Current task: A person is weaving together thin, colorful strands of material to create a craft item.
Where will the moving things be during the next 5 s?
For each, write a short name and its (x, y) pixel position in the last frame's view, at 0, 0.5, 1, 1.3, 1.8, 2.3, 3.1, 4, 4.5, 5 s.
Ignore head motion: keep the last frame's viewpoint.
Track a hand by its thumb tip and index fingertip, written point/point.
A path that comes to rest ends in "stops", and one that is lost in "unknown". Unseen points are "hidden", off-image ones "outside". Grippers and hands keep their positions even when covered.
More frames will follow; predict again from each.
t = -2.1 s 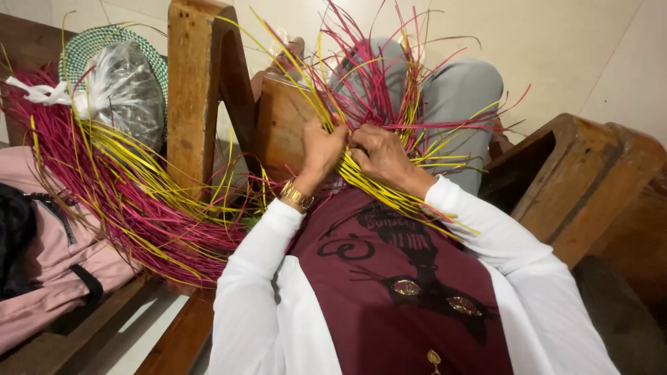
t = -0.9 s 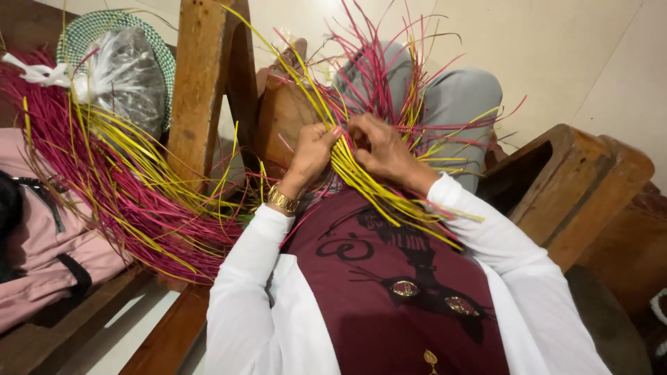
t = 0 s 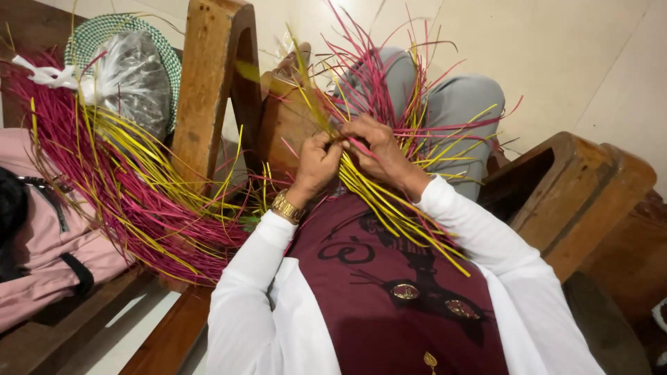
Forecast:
left hand: (341, 143)/(343, 147) (343, 152)/(351, 147) (351, 135)/(351, 129) (340, 121)/(343, 125) (335, 135)/(334, 147) (328, 149)/(336, 146) (339, 151)/(339, 149) (334, 145)/(333, 143) (352, 145)/(351, 137) (327, 113)/(326, 119)
right hand: (340, 142)/(338, 135) (347, 137)/(349, 135) (341, 167)/(350, 164) (342, 166)/(351, 163) (345, 150)/(351, 146) (337, 145)/(332, 139) (336, 148)/(333, 144) (333, 144)/(330, 135) (333, 185)/(340, 174) (344, 193)/(349, 180)

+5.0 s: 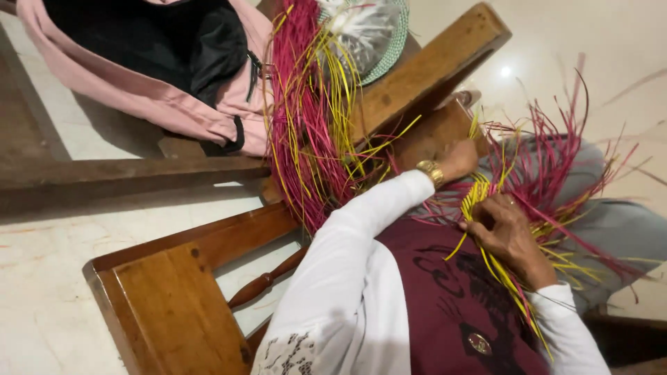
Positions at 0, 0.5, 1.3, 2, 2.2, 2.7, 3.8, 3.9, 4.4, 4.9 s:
pink and yellow woven piece: (505, 203) (503, 197) (500, 195) (501, 197) (502, 194) (501, 196) (501, 197) (503, 197) (540, 213) (523, 214)
single yellow strand: hidden hidden hidden hidden hidden (326, 86) (310, 52) (311, 46) (437, 173) (433, 174)
left hand: (479, 156)/(473, 159) (395, 98)/(397, 83) (335, 95)/(343, 93) (332, 89)/(336, 84) (316, 79)/(319, 77) (326, 102)/(332, 100) (306, 74)/(310, 71) (288, 57)/(292, 58) (528, 213)/(537, 204) (504, 186)/(506, 186)
right hand: (462, 225)/(475, 218) (462, 225)/(471, 219) (462, 222)/(471, 216) (462, 222)/(471, 216) (462, 222)/(472, 216) (461, 221)/(471, 217) (461, 222)/(471, 217) (462, 221)/(472, 217) (511, 206)/(512, 199) (602, 204)/(587, 215)

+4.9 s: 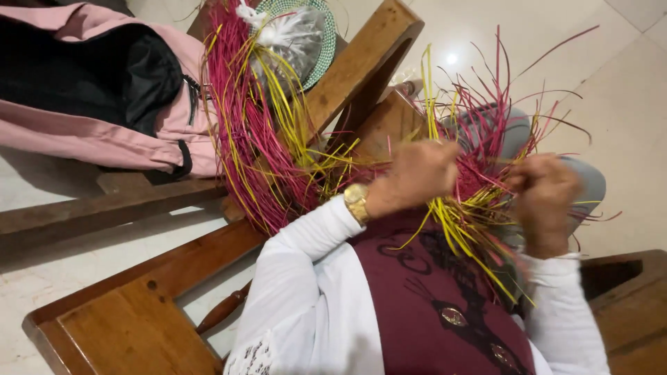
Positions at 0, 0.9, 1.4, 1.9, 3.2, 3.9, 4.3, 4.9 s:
pink and yellow woven piece: (469, 193) (469, 193) (469, 193) (452, 177) (446, 176) (447, 175) (448, 171) (449, 170)
single yellow strand: (380, 164) (384, 173) (78, 95) (197, 119) hidden hidden hidden hidden
left hand: (445, 162)/(446, 162) (450, 183)/(449, 192) (129, 144)/(121, 114) (237, 145)/(230, 158) (240, 150)/(250, 150) (237, 148)/(237, 144) (221, 132)/(224, 135) (211, 129)/(225, 124)
right hand: (532, 163)/(522, 175) (448, 191)/(457, 171) (513, 159)/(517, 153) (481, 168)/(485, 158) (474, 172)/(475, 163) stops

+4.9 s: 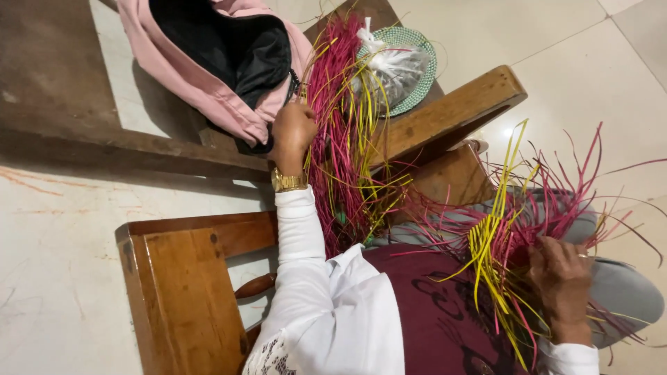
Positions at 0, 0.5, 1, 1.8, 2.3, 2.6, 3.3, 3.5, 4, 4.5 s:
pink and yellow woven piece: (509, 237) (508, 239) (510, 239) (519, 252) (564, 266) stops
single yellow strand: hidden (304, 97) (318, 111) (395, 187) (480, 267) (457, 268) (553, 196) (576, 184) (566, 237) (585, 241)
left hand: (307, 123)/(319, 123) (318, 129)/(318, 130) (329, 114)/(330, 117) (471, 171)/(476, 177) (511, 248)/(513, 252) (507, 249)/(510, 251) (436, 135)/(435, 139) (443, 135)/(443, 142) (581, 227)/(583, 227) (554, 201)/(552, 200)
right hand: (531, 251)/(539, 239) (531, 251)/(541, 239) (533, 251)/(540, 240) (529, 251)/(549, 241) (541, 267)/(542, 252) (538, 254)/(538, 247) outside outside (559, 244)/(554, 242) (609, 241)/(625, 241)

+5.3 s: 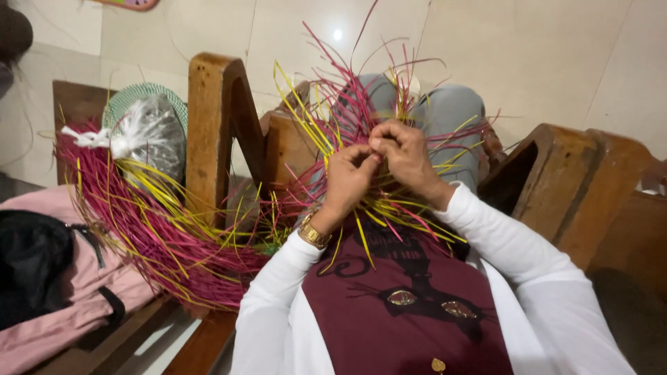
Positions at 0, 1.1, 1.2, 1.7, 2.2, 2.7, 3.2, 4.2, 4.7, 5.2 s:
pink and yellow woven piece: (373, 172) (357, 164) (357, 164) (357, 163) (357, 163) (363, 165) stops
single yellow strand: (375, 154) (340, 157) (339, 157) (336, 153) hidden hidden hidden hidden hidden hidden
left hand: (376, 155)/(376, 149) (339, 155)/(337, 152) (336, 154)/(337, 152) (331, 150)/(321, 147) (342, 147)/(332, 145) (345, 147)/(342, 145) (336, 149)/(339, 154) (334, 156)/(335, 158) (339, 155)/(337, 156) (341, 151)/(340, 154)
right hand: (371, 140)/(371, 140) (347, 150)/(344, 152) (346, 151)/(341, 148) (344, 144)/(346, 142) (343, 159)/(351, 156) (353, 162)/(354, 165) (348, 151)/(351, 140) (337, 162)/(340, 159) (335, 165)/(329, 160) (335, 165)/(332, 168)

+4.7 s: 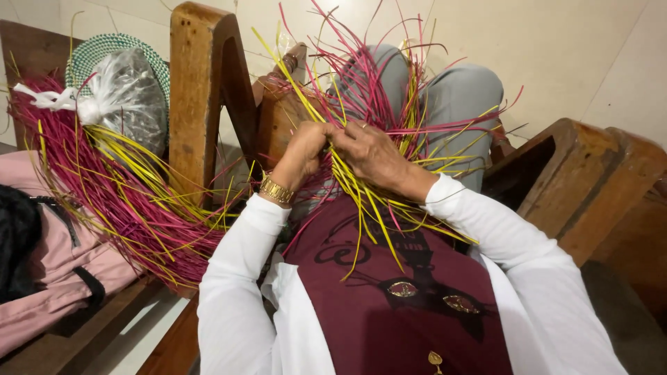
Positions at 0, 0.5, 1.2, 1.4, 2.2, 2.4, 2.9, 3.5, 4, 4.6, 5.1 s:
single yellow strand: hidden hidden (369, 125) (382, 119) hidden hidden hidden hidden hidden hidden hidden
left hand: (341, 135)/(338, 135) (343, 131)/(342, 133) (340, 131)/(340, 135) (345, 130)/(337, 139) (348, 128)/(348, 130) (342, 126)/(342, 131) (344, 124)/(346, 117) (336, 130)/(339, 124) (335, 132)/(337, 129) (349, 130)/(342, 133) (348, 135)/(347, 134)
right hand: (339, 149)/(333, 142) (339, 149)/(336, 151) (391, 122)/(408, 121) (415, 97)/(426, 100) (354, 135)/(356, 130) (355, 141)/(351, 135) stops

